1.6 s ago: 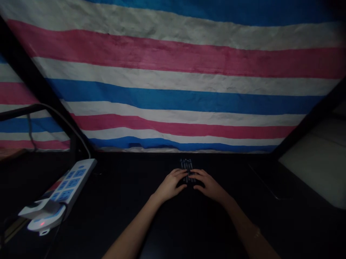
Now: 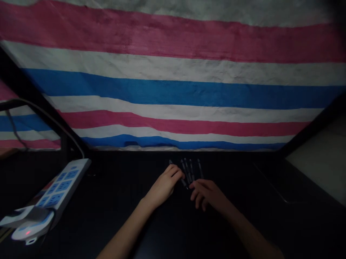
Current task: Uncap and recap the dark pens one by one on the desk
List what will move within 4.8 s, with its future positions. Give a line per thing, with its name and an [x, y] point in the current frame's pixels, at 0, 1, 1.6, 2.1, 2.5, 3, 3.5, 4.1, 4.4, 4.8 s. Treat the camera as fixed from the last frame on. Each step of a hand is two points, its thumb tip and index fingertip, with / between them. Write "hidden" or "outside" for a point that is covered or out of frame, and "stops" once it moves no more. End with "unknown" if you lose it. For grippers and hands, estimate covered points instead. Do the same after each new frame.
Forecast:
dark pen: [180, 177] [185, 189] [183, 190] [182, 191] [181, 192] [178, 191] [181, 191] stops
left hand: [176, 179]/[186, 181] [185, 181]/[185, 178] [184, 180]/[184, 176] [183, 180]/[184, 177] [181, 177]/[180, 175] [172, 170]/[172, 169] [183, 180]/[180, 181] [182, 180]/[180, 181] [183, 181]/[181, 182] [186, 184]/[182, 184]
right hand: [192, 182]/[189, 190] [184, 207]/[187, 211] [186, 204]/[184, 209] [187, 204]/[184, 210] [185, 217]/[185, 218] [184, 224]/[187, 222] [185, 210]/[189, 213] [186, 205]/[186, 211] [186, 208]/[185, 210] [186, 205]/[184, 210]

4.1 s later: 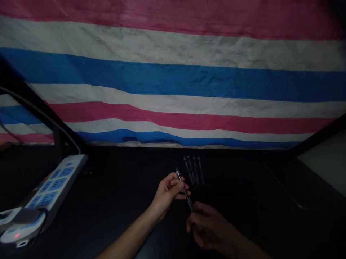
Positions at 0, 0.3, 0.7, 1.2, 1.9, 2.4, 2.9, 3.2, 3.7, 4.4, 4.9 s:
dark pen: [186, 194] [186, 194] [188, 195] [188, 197] [185, 196] [183, 192] [181, 182] [183, 178] stops
left hand: [186, 181]/[184, 182] [187, 182]/[184, 183] [190, 186]/[186, 186] [189, 188]/[188, 186] [187, 181]/[182, 168] [185, 178]/[180, 166] [182, 173]/[178, 158] [180, 178]/[185, 164] [181, 186]/[192, 181] [180, 185]/[191, 181] [178, 182]/[188, 178]
right hand: [190, 210]/[190, 216] [190, 214]/[188, 214] [190, 209]/[188, 214] [193, 205]/[190, 219] [196, 197]/[192, 199] [196, 201]/[192, 202] [203, 196]/[189, 189] [197, 196]/[188, 191] [196, 194]/[188, 194] [195, 193]/[187, 190] [196, 195]/[189, 194]

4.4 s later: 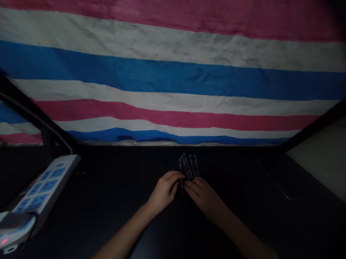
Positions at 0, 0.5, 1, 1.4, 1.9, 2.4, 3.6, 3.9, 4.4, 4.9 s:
dark pen: [186, 168] [187, 171] [189, 172] [191, 181] [178, 193] [181, 196] [179, 196] [178, 195] [177, 197] [175, 196]
left hand: [177, 183]/[187, 178] [175, 180]/[184, 175] [175, 177]/[180, 170] [172, 168]/[177, 170] [174, 170]/[177, 177] [178, 173]/[179, 182] [177, 171]/[178, 179] [176, 171]/[178, 179] [170, 166]/[173, 176] [166, 164]/[168, 172]
right hand: [191, 190]/[183, 188] [192, 192]/[185, 191] [197, 190]/[189, 190] [206, 204]/[205, 202] [186, 202]/[177, 214] [181, 218]/[185, 220] [183, 208]/[180, 215] [184, 208]/[180, 213] [183, 226]/[185, 221] [184, 228]/[186, 222]

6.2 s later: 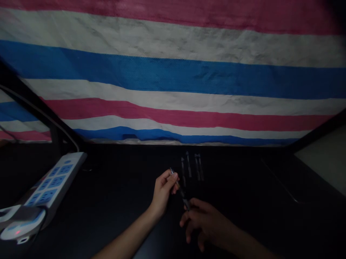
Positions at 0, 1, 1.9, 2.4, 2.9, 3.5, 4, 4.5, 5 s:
dark pen: [182, 193] [183, 194] [180, 189] [178, 187] [177, 184] [182, 179] [181, 169] stops
dark pen: [189, 166] [189, 166] [189, 166] [189, 166] [189, 166] [189, 166] [189, 165] [190, 165] [199, 175]
left hand: [178, 172]/[178, 181] [179, 174]/[179, 182] [180, 173]/[176, 164] [178, 171]/[174, 161] [176, 168]/[171, 160] [180, 173]/[176, 159] [188, 197]/[191, 182] [186, 191]/[191, 183] [186, 188]/[190, 178]
right hand: [188, 209]/[185, 212] [189, 205]/[186, 217] [196, 193]/[192, 199] [194, 194]/[191, 200] [193, 197]/[191, 202] [194, 198]/[190, 202] [193, 196]/[185, 188] [192, 192]/[185, 184] [205, 192]/[195, 187]

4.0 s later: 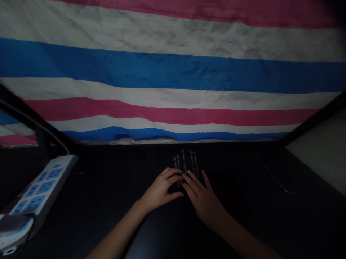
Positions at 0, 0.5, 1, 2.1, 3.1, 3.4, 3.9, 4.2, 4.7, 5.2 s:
dark pen: [184, 163] [185, 163] [193, 172] [177, 194] [177, 192] [177, 191] [177, 193] [176, 193] [176, 193] [172, 190]
left hand: [184, 194]/[187, 180] [181, 189]/[186, 181] [181, 186]/[185, 176] [169, 169]/[174, 181] [169, 171]/[173, 180] [169, 171]/[173, 179] [170, 170]/[173, 179] [169, 170]/[173, 179] [169, 169]/[172, 179] [155, 163]/[160, 171]
right hand: [189, 193]/[181, 185] [188, 190]/[181, 182] [200, 189]/[190, 185] [183, 210]/[183, 217] [186, 205]/[185, 211] [185, 203]/[184, 210] [186, 205]/[184, 212] [186, 208]/[184, 211] [185, 219]/[188, 213] [185, 219]/[188, 214]

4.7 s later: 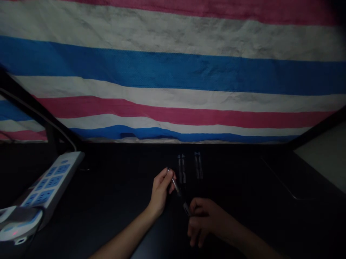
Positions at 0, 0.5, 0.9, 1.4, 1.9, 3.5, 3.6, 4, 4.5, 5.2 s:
dark pen: [180, 194] [176, 191] [179, 192] [180, 192] [180, 192] [184, 198] [184, 197] [185, 192] [177, 186] [177, 186]
left hand: [173, 170]/[175, 180] [159, 163]/[164, 171] [169, 169]/[172, 178] [171, 171]/[174, 180] [170, 172]/[173, 180] [171, 181]/[177, 187] [171, 182]/[177, 187] [177, 179]/[181, 180] [177, 172]/[173, 161] [177, 171]/[173, 161]
right hand: [188, 220]/[191, 215] [188, 221]/[191, 216] [189, 215]/[192, 213] [192, 198]/[189, 209] [189, 205]/[191, 209] [196, 206]/[194, 222] [196, 206]/[195, 221] [196, 199]/[193, 220] [196, 191]/[189, 201] [195, 192]/[189, 202]

